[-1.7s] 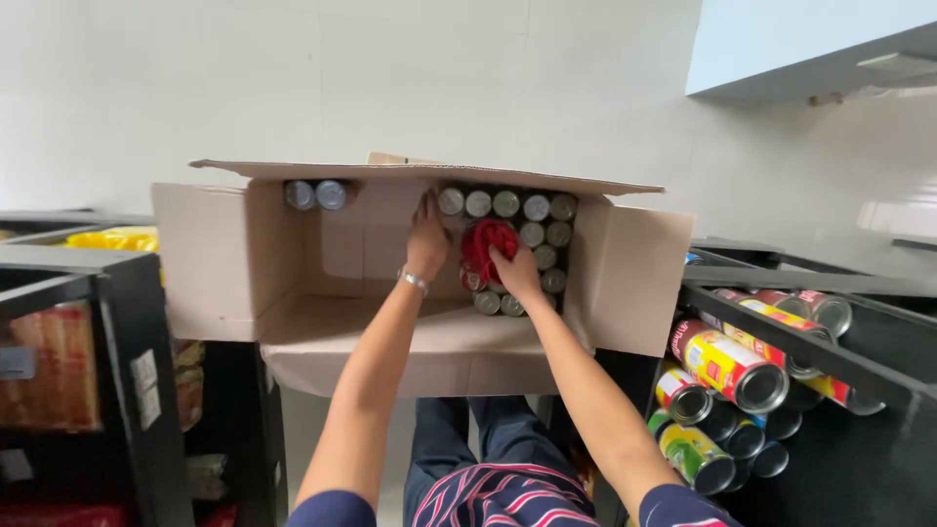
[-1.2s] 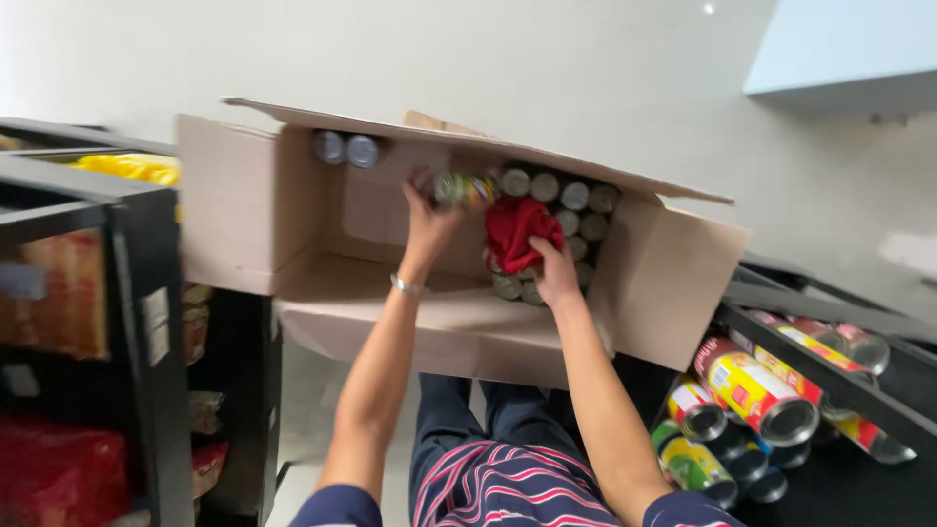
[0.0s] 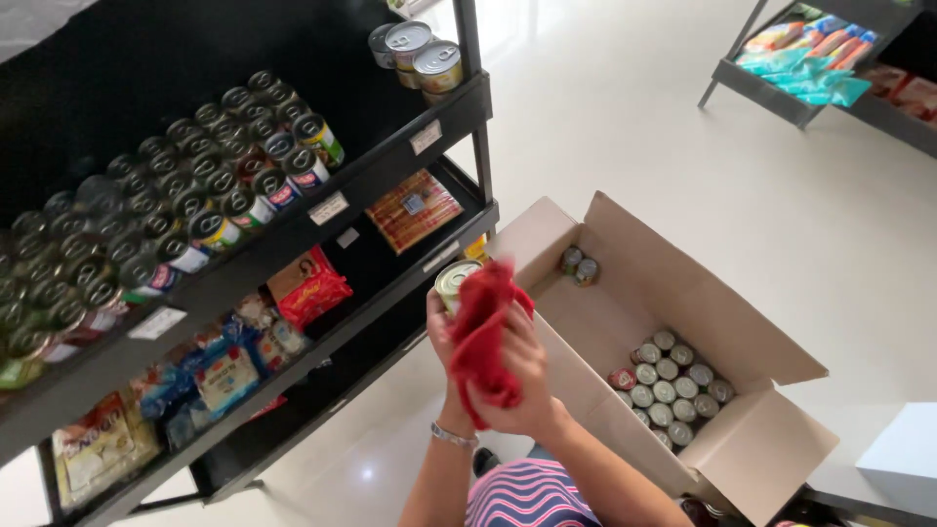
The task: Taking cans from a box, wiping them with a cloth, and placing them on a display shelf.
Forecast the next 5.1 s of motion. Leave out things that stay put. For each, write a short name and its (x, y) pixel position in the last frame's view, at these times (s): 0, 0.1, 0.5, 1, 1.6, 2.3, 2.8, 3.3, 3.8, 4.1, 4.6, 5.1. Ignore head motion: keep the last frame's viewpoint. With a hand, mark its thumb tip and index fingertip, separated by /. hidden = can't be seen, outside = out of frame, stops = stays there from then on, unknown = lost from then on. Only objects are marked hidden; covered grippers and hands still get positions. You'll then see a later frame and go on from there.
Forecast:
red cloth: (486, 337) (462, 333) (507, 315) (482, 289) (499, 274) (535, 257) (497, 254) (469, 317) (453, 345) (411, 287) (273, 145) (313, 179)
green Fresca can: (460, 287) (455, 292) (489, 367) (490, 355) (493, 337) (490, 288) (536, 323) (414, 314) (360, 301) (317, 194) (288, 88) (302, 116)
left hand: (470, 305)/(459, 282) (447, 312)/(457, 291) (455, 314)/(481, 295) (501, 335)/(462, 312) (454, 356)/(451, 295) (438, 302)/(451, 245) (548, 342)/(535, 287) (372, 298)/(421, 273) (361, 292)/(408, 278) (344, 269)/(377, 252) (310, 152)/(291, 130) (286, 187)/(283, 183)
right hand: (469, 378)/(469, 338) (468, 367)/(477, 311) (502, 329)/(495, 291) (484, 326)/(465, 274) (512, 282)/(487, 262) (516, 329)/(497, 240) (523, 306)/(491, 280) (450, 306)/(402, 254) (389, 310)/(351, 278) (372, 245)/(347, 190) (309, 123)/(305, 57) (324, 149)/(316, 107)

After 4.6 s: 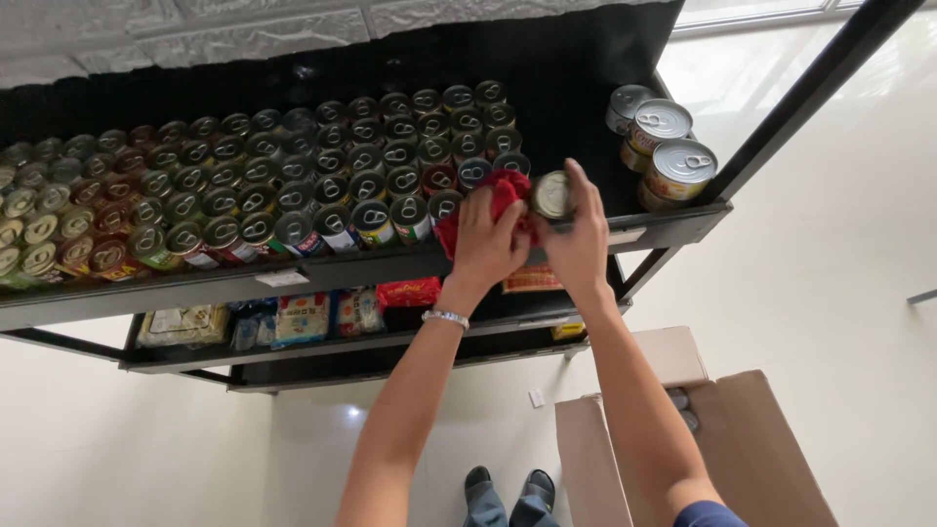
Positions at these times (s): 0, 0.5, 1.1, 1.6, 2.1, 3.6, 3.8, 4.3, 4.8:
red cloth: (490, 205) (499, 240) (508, 235) (529, 238) (679, 454) outside outside outside outside
green Fresca can: (552, 199) (533, 200) (527, 196) (524, 284) stops
left hand: (517, 227)/(516, 204) (472, 235)/(471, 227) (490, 234)/(488, 225) (516, 245)/(517, 235) (683, 440)/(696, 428) outside outside outside/(716, 524) outside/(639, 500)
right hand: (537, 209)/(578, 157) (527, 219)/(545, 178) (538, 216)/(544, 184) (561, 231)/(574, 191) (683, 458)/(713, 446) outside outside outside outside/(678, 524)

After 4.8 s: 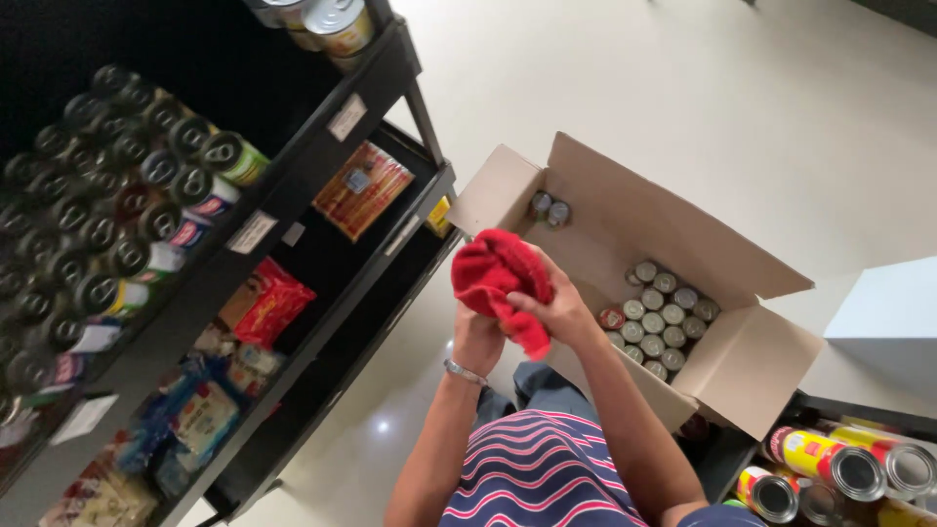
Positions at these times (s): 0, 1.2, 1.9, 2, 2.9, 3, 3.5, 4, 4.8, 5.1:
red cloth: (501, 281) (511, 319) (476, 285) (472, 309) (422, 362) (398, 350) (350, 279) (233, 191) (232, 184) (232, 191)
blue and white 555 tuna can: hidden (470, 339) (434, 305) (410, 301) (379, 340) (339, 321) (326, 225) (173, 49) (154, 52) (187, 83)
left hand: (500, 294)/(497, 261) (514, 342)/(445, 327) (386, 305)/(434, 272) (363, 297)/(415, 274) (324, 348)/(364, 298) (311, 353)/(346, 301) (315, 275)/(298, 248) (215, 181)/(216, 146) (214, 179)/(211, 158) (220, 187)/(213, 162)
right hand: (509, 300)/(516, 248) (490, 310)/(469, 300) (456, 298)/(455, 258) (439, 295)/(441, 254) (372, 377)/(305, 336) (351, 351)/(298, 299) (333, 251)/(313, 205) (182, 83)/outside (163, 66)/(140, 12) (191, 84)/(143, 17)

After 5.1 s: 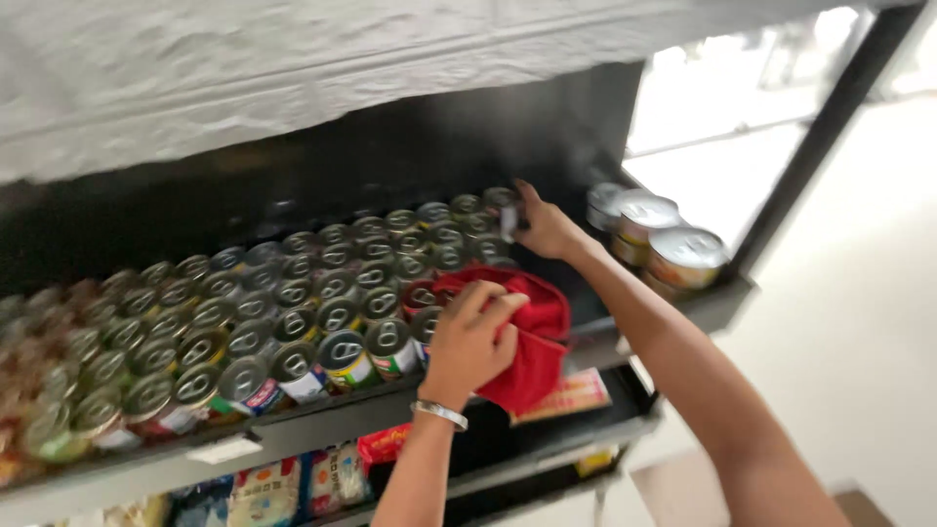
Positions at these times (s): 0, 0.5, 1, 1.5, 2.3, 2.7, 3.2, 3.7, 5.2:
red cloth: (515, 334) outside outside outside outside outside outside outside outside
left hand: (505, 324)/(521, 300) outside/(751, 518) outside outside outside outside outside outside outside/(620, 487)
right hand: (516, 235)/(521, 182) outside outside outside outside outside outside outside outside/(631, 497)

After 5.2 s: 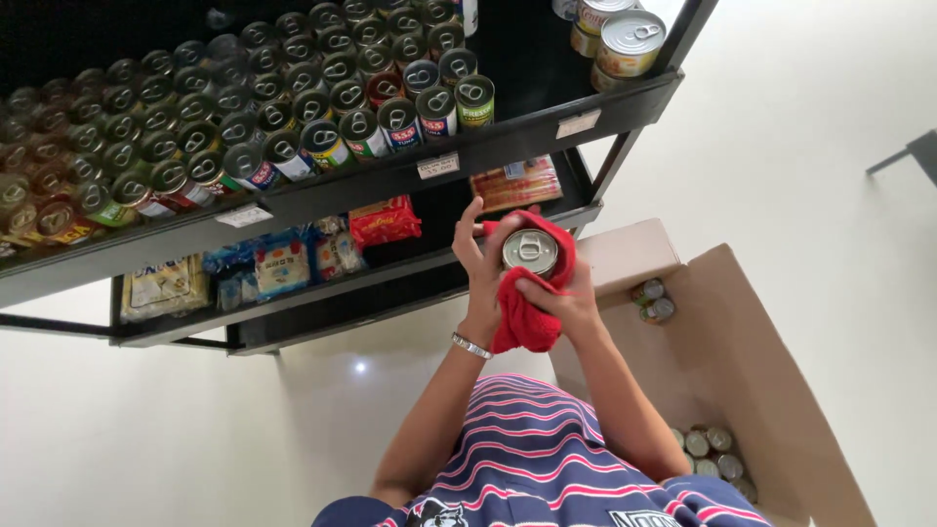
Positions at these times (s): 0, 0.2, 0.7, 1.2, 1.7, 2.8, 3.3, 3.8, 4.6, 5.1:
red cloth: (530, 300) (519, 304) (494, 374) (464, 340) (498, 281) (474, 118) (481, 127) (687, 422) (661, 476) (692, 445)
green-labelled can with orange picture: (529, 253) (529, 268) (478, 339) (480, 297) (483, 248) outside (342, 85) stops
red Mega can: (671, 455) (671, 455) (671, 455) (671, 455) (671, 455) (671, 455) (671, 455) (671, 455) (650, 436) (704, 411)
left hand: (534, 255)/(522, 226) (528, 261)/(523, 224) (497, 385)/(498, 328) (488, 319)/(459, 244) (478, 253)/(469, 220) (473, 118)/(457, 58) (474, 144)/(439, 98) (672, 431)/(677, 410) (637, 436)/(656, 423) (709, 434)/(697, 399)
right hand: (521, 283)/(531, 235) (516, 292)/(536, 238) (549, 407)/(480, 304) (496, 321)/(473, 270) (487, 263)/(491, 217) outside (548, 144)/(577, 89) (674, 437)/(699, 418) (662, 469)/(680, 467) (715, 440)/(706, 427)

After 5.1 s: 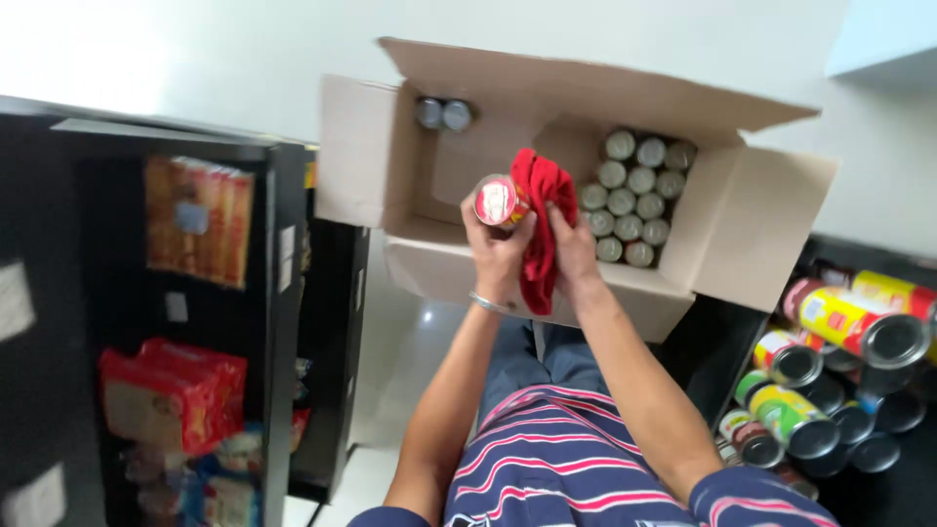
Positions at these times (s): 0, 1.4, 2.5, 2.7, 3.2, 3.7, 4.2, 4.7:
red cloth: (543, 227) outside outside outside outside outside outside outside
red Mega can: (499, 203) outside outside outside outside outside outside outside
left hand: (532, 214)/(492, 190) outside outside outside outside outside outside outside
right hand: (554, 201)/(543, 191) outside outside outside outside outside outside outside

